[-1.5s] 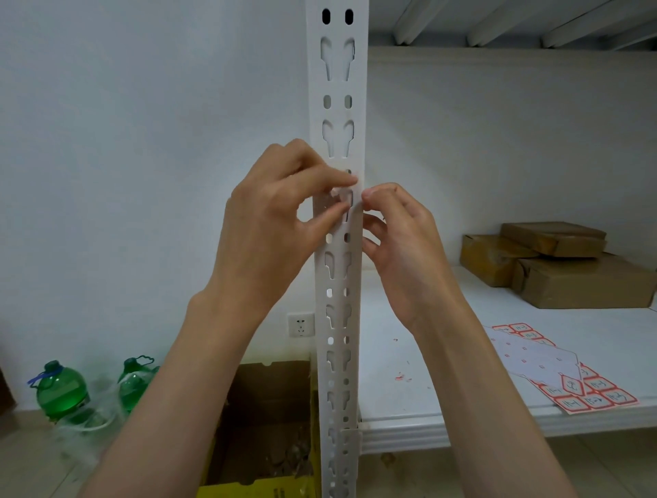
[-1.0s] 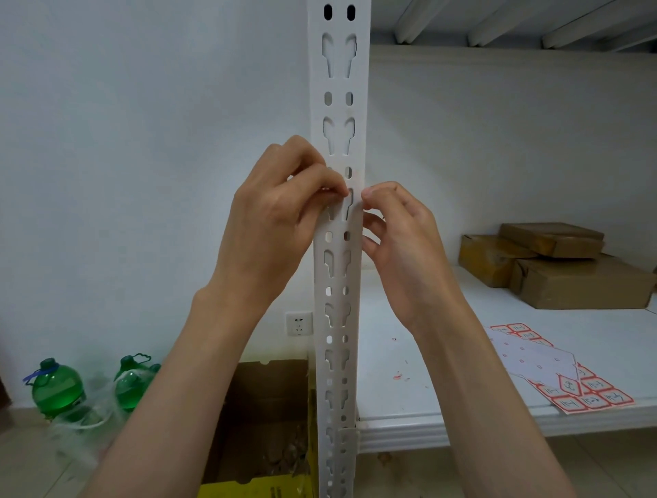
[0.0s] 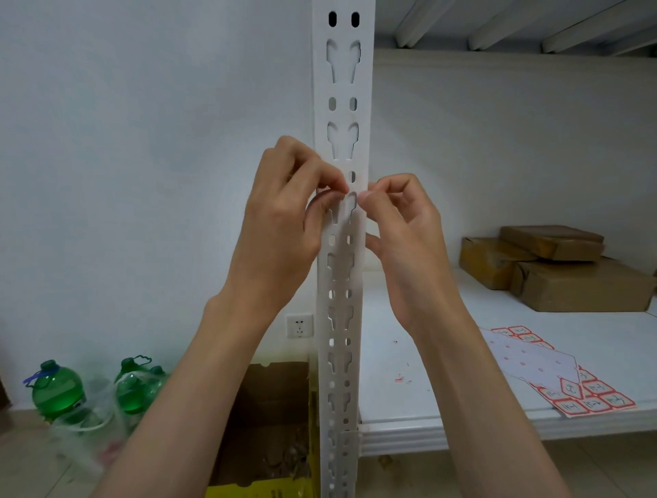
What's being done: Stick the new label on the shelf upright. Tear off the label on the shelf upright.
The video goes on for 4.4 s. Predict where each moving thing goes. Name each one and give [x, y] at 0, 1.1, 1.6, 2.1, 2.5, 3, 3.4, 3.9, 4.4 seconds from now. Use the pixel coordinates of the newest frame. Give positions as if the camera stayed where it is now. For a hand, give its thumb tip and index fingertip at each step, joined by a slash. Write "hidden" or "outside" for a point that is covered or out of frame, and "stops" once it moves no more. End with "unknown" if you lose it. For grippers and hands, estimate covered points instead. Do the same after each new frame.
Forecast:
left hand: [326, 185]/[332, 184] [420, 215]/[438, 168] [425, 258]/[437, 243] [424, 308]/[415, 309] [395, 332]/[408, 330] [406, 350]/[407, 352] [404, 346]/[410, 341] [411, 188]/[410, 182] [278, 154]/[283, 156]
right hand: [357, 191]/[364, 203] [442, 188]/[439, 175] [436, 247]/[431, 243] [430, 324]/[423, 324] [432, 344]/[422, 343] [425, 352]/[427, 358] [437, 325]/[427, 329] [408, 185]/[406, 173] [341, 190]/[347, 190]

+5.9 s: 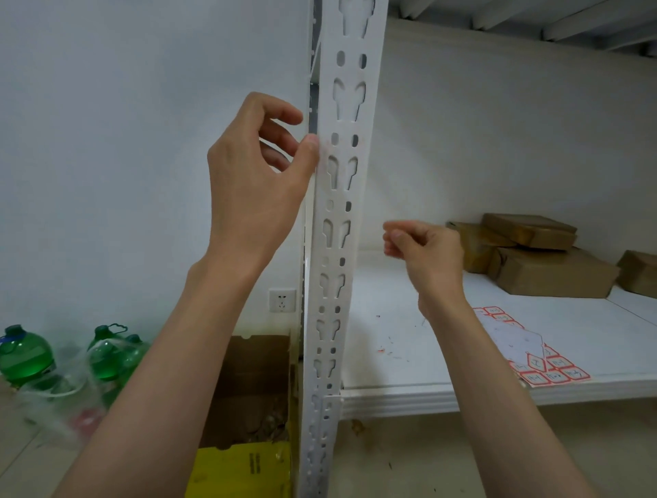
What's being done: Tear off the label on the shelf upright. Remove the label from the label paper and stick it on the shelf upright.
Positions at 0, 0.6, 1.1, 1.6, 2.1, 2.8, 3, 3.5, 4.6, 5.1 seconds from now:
white label backing sheet with red marks: [510, 342] [510, 342] [510, 342] [510, 342] [510, 342] [510, 342] [526, 343] [528, 355] [536, 371] [553, 380]
red-bordered label marked 15-3: [536, 361] [536, 361] [536, 361] [536, 361] [536, 361] [536, 361] [544, 379] [518, 333] [481, 288] [475, 295]
small torn label scrap: [387, 232] [385, 334] hidden hidden hidden hidden hidden hidden hidden hidden
left hand: [311, 127]/[299, 114] [313, 115]/[302, 104] [299, 112]/[305, 127] [347, 136]/[358, 131] [463, 291]/[469, 288] [514, 363]/[507, 331] [526, 377]/[514, 348] [499, 349]/[502, 340] [481, 298]/[478, 290] [477, 293]/[476, 302]
right hand: [398, 233]/[387, 225] [395, 336]/[394, 335] [402, 275]/[396, 290] [421, 271]/[428, 270] [502, 305]/[492, 298] [559, 350]/[548, 336] [565, 351]/[548, 334] [554, 322]/[544, 312] [480, 303]/[474, 300] [478, 307]/[472, 307]

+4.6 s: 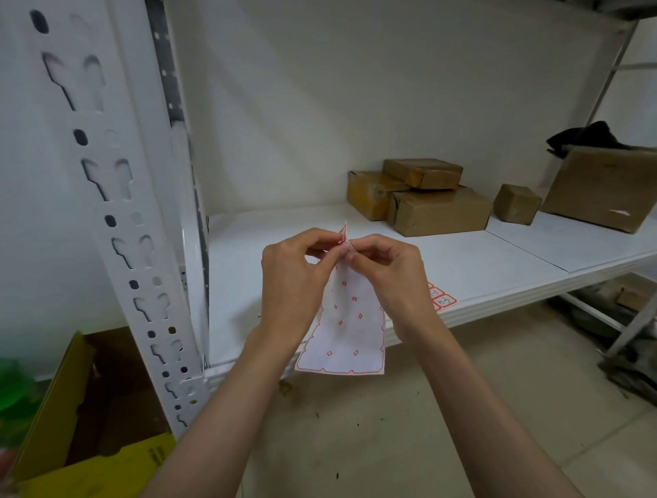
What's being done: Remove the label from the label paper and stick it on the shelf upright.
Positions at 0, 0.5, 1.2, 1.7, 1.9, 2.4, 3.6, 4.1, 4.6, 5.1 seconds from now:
white label backing sheet with red marks: [347, 316] [363, 322] [362, 323] [359, 320] [362, 319] [357, 289] [370, 284] stops
red-bordered label marked 15-3: [344, 232] [339, 240] [345, 240] [342, 250] [337, 245] [305, 227] [323, 206] [263, 114] [21, 43] [37, 35]
left hand: [345, 242]/[343, 234] [341, 237]/[341, 248] [347, 244]/[344, 243] [337, 247]/[340, 246] [326, 251]/[335, 256] [298, 234]/[312, 239] [314, 217]/[306, 209] [267, 123]/[239, 83] [11, 26]/outside [14, 32]/[4, 24]
right hand: [347, 248]/[340, 245] [346, 253]/[340, 253] [351, 241]/[347, 243] [372, 239]/[364, 243] [373, 240]/[368, 240] [377, 274]/[384, 277] [330, 201]/[327, 210] [278, 137]/[281, 122] [87, 59]/[57, 38] [71, 38]/[93, 10]

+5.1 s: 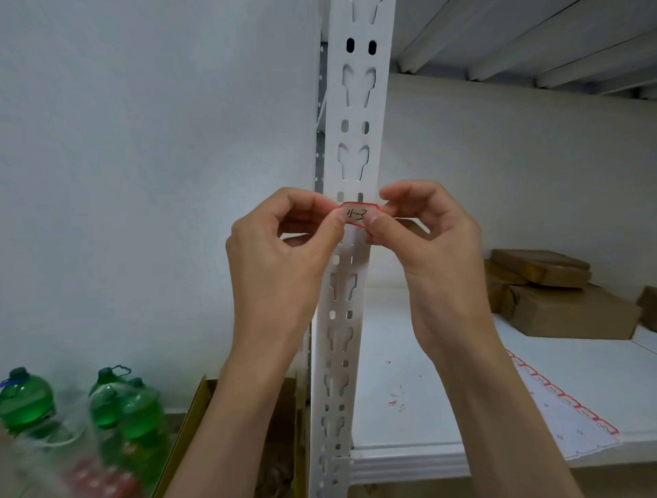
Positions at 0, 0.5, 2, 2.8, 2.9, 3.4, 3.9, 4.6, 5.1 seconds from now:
left hand: [339, 210]/[341, 209] [339, 189]/[326, 188] [346, 196]/[322, 190] [349, 194]/[352, 197] [349, 193]/[353, 199] [346, 184]/[348, 194] [346, 193]/[340, 192] [358, 185]/[350, 205] [343, 187]/[350, 190]
right hand: [366, 211]/[379, 195] [369, 197]/[413, 189] [365, 198]/[405, 193] [361, 195]/[352, 201] [362, 196]/[353, 201] [365, 190]/[353, 198] [350, 200]/[353, 197] [369, 201]/[352, 204] [367, 194]/[347, 201]

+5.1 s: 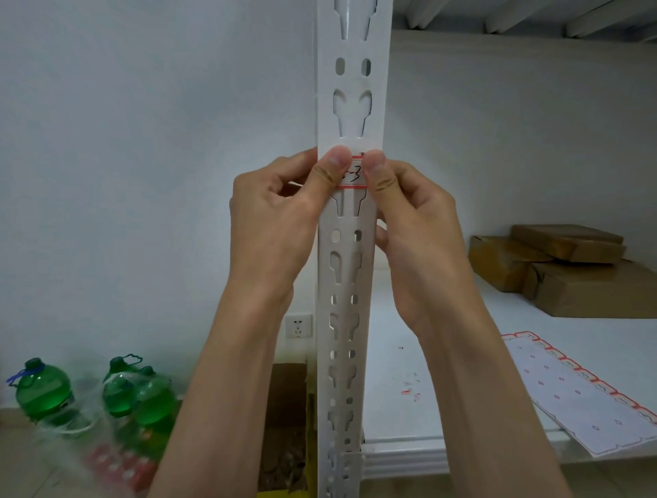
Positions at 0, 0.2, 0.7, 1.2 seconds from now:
left hand: [343, 146]/[352, 152] [352, 166]/[350, 155] [368, 139]/[355, 175] [344, 138]/[357, 168]
right hand: [372, 155]/[349, 167] [365, 163]/[356, 165] [386, 148]/[346, 167] [378, 154]/[357, 159]

